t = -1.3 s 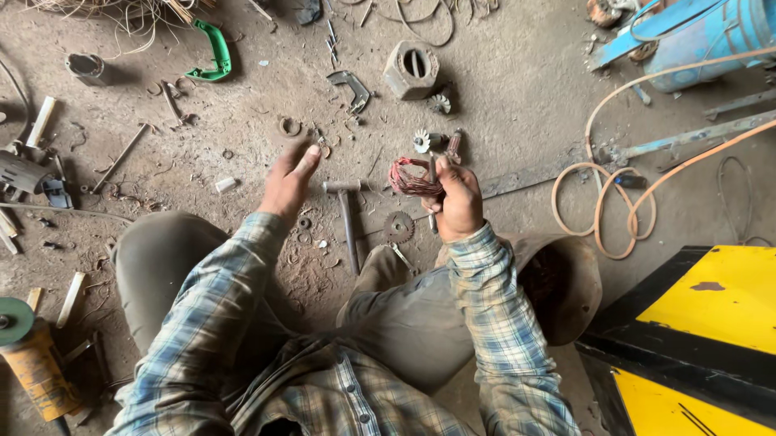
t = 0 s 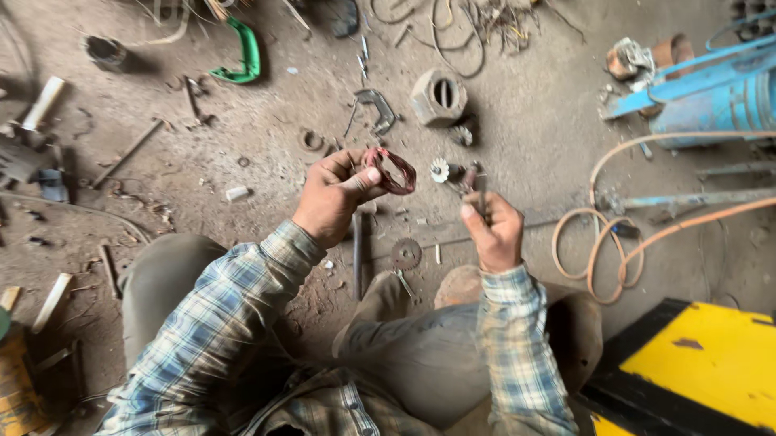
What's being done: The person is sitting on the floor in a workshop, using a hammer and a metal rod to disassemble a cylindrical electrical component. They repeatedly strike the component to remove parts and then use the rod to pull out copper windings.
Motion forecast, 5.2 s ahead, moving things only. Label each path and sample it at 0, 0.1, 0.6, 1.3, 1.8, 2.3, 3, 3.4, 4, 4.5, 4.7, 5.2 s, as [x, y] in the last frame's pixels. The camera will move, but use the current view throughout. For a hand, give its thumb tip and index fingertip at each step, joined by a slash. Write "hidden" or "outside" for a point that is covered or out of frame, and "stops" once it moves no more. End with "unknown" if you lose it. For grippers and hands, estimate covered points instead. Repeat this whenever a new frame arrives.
reddish copper wire coil: [390, 171] [405, 183] [414, 192] [414, 189] [407, 191] [389, 207] [402, 216] [382, 210] hidden hidden hidden hidden
thin metal rod: [481, 203] [490, 215] [453, 217] [455, 217] [450, 218] [454, 220] [432, 226] [529, 228] [472, 248] [474, 233] [476, 228] [467, 233]
left hand: [374, 169]/[380, 155] [391, 184]/[400, 169] [410, 212]/[419, 188] [403, 205]/[409, 186] [401, 187]/[408, 173] [397, 200]/[404, 182] [404, 224]/[407, 212] [378, 216]/[387, 214] [383, 236]/[395, 220] [392, 277]/[413, 246] [400, 275]/[415, 246] [404, 247]/[412, 243]
right hand: [462, 207]/[461, 200] [458, 203]/[450, 189] [430, 197]/[425, 188] [429, 197]/[425, 188] [417, 205]/[417, 191] [429, 196]/[439, 171] [423, 206]/[423, 200] [534, 192]/[527, 184] [455, 241]/[442, 241] [478, 203]/[475, 210] [480, 196]/[475, 205] [472, 209]/[461, 210]

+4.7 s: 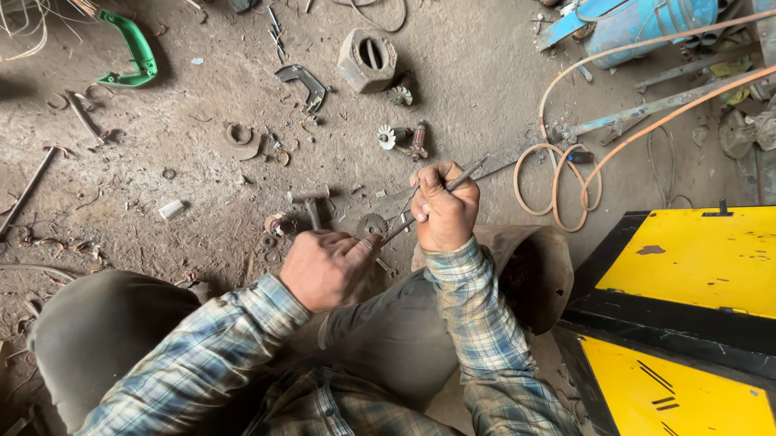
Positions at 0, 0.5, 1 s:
thin metal rod: [432, 202] [423, 210] [442, 167]
left hand: [366, 266]/[374, 234] [363, 238]/[371, 232] [384, 316]/[391, 310]
right hand: [429, 169]/[427, 179] [423, 184]/[413, 187] [505, 127]/[493, 135]

